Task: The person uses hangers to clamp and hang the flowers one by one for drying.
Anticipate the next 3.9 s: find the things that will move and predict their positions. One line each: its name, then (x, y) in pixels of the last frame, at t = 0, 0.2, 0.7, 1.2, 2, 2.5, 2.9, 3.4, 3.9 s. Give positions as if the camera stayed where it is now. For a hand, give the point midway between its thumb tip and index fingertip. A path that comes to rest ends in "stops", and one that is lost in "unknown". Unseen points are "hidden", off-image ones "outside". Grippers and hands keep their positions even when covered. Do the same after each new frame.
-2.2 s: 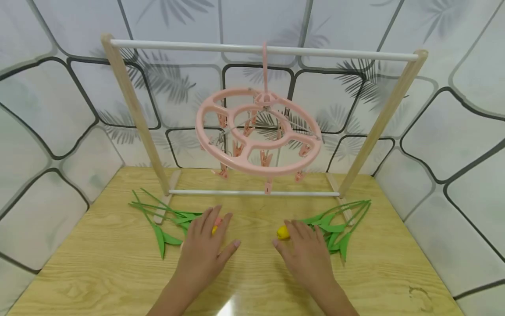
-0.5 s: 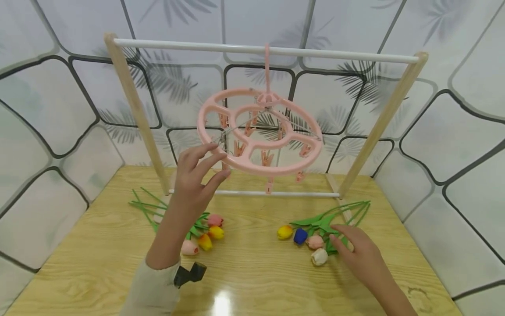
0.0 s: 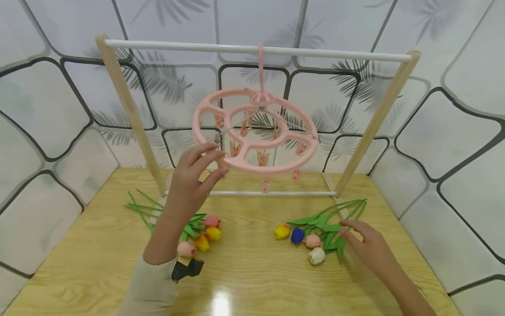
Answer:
yellow-orange tulip: (316, 218) (316, 218) (316, 218) (316, 218) (316, 218) (315, 217) (315, 217) (316, 214) (317, 205)
right hand: (339, 225) (343, 222) (346, 217) (343, 208) (334, 205) (334, 208) (335, 207) (339, 202) (344, 197)

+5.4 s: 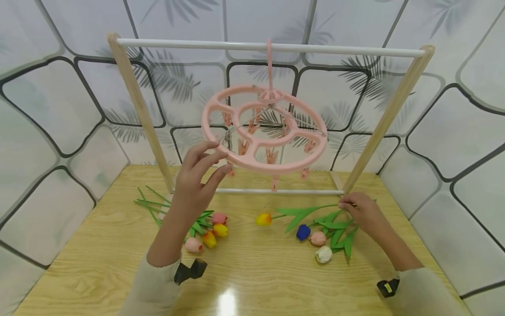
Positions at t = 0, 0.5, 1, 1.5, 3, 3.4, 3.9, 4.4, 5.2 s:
yellow-orange tulip: (311, 210) (290, 219) (267, 226) (258, 224) (260, 212) (265, 215) (265, 213) (278, 209) (292, 203)
left hand: (228, 162) (265, 201) (284, 215) (282, 214) (264, 202) (263, 201) (260, 199) (262, 191) (277, 186)
right hand: (339, 206) (319, 210) (297, 215) (286, 214) (281, 218) (266, 220) (265, 218) (277, 215) (291, 209)

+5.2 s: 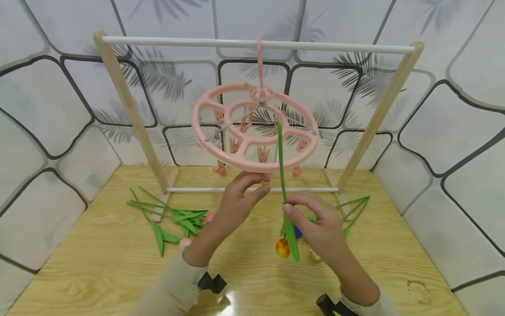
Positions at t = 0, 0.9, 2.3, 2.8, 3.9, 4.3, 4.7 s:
yellow-orange tulip: (285, 201) (290, 198) (285, 198) (265, 208) (258, 211) stops
left hand: (270, 184) (269, 179) (263, 189) (259, 185) (254, 186) stops
right hand: (284, 208) (288, 206) (284, 202) (271, 210) (263, 214) (258, 212) (258, 214)

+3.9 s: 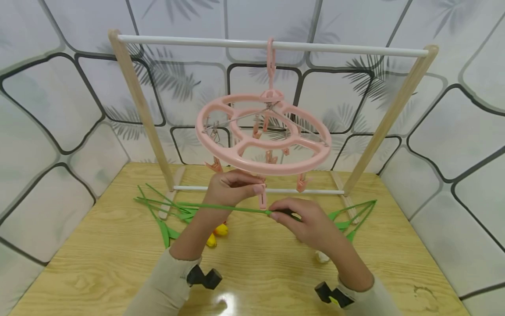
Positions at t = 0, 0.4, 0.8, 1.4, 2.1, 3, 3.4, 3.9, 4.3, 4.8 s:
yellow-orange tulip: (265, 212) (261, 209) (262, 210) (261, 212) (262, 213) (262, 212) (262, 209) (258, 209) (257, 205) (255, 203)
left hand: (262, 186) (259, 187) (261, 189) (260, 191) (262, 191) (259, 192) (258, 186) (240, 175) (214, 167) (179, 155)

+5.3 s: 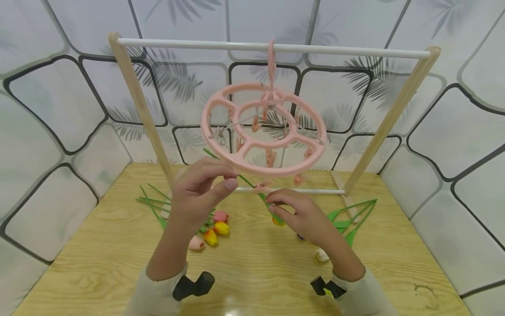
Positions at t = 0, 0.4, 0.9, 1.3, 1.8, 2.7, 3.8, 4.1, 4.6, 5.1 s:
yellow-orange tulip: (256, 190) (257, 194) (238, 185) stops
left hand: (234, 181) (264, 184) (270, 175) (272, 174) (256, 173) (252, 174) (246, 170) (245, 169) (240, 166) (234, 162)
right hand: (266, 208) (269, 211) (290, 213) (313, 218) (332, 223) (355, 220) (356, 208) (353, 207) stops

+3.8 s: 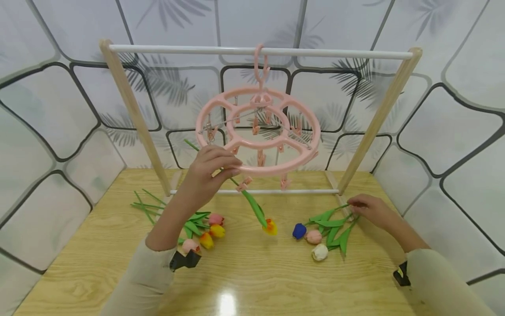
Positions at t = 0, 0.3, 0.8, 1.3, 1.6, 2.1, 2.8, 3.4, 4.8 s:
blue tulip: (327, 215) (327, 215) (328, 213) (327, 211) (323, 204) (312, 206) (309, 209) (288, 214) (267, 212)
left hand: (240, 170) (239, 170) (234, 166) (228, 163) (227, 162) (226, 163) (224, 164) (233, 177) (283, 214)
right hand: (349, 204) (346, 204) (343, 205) (345, 206) (347, 201) (336, 205) (337, 204) (315, 209) (284, 212)

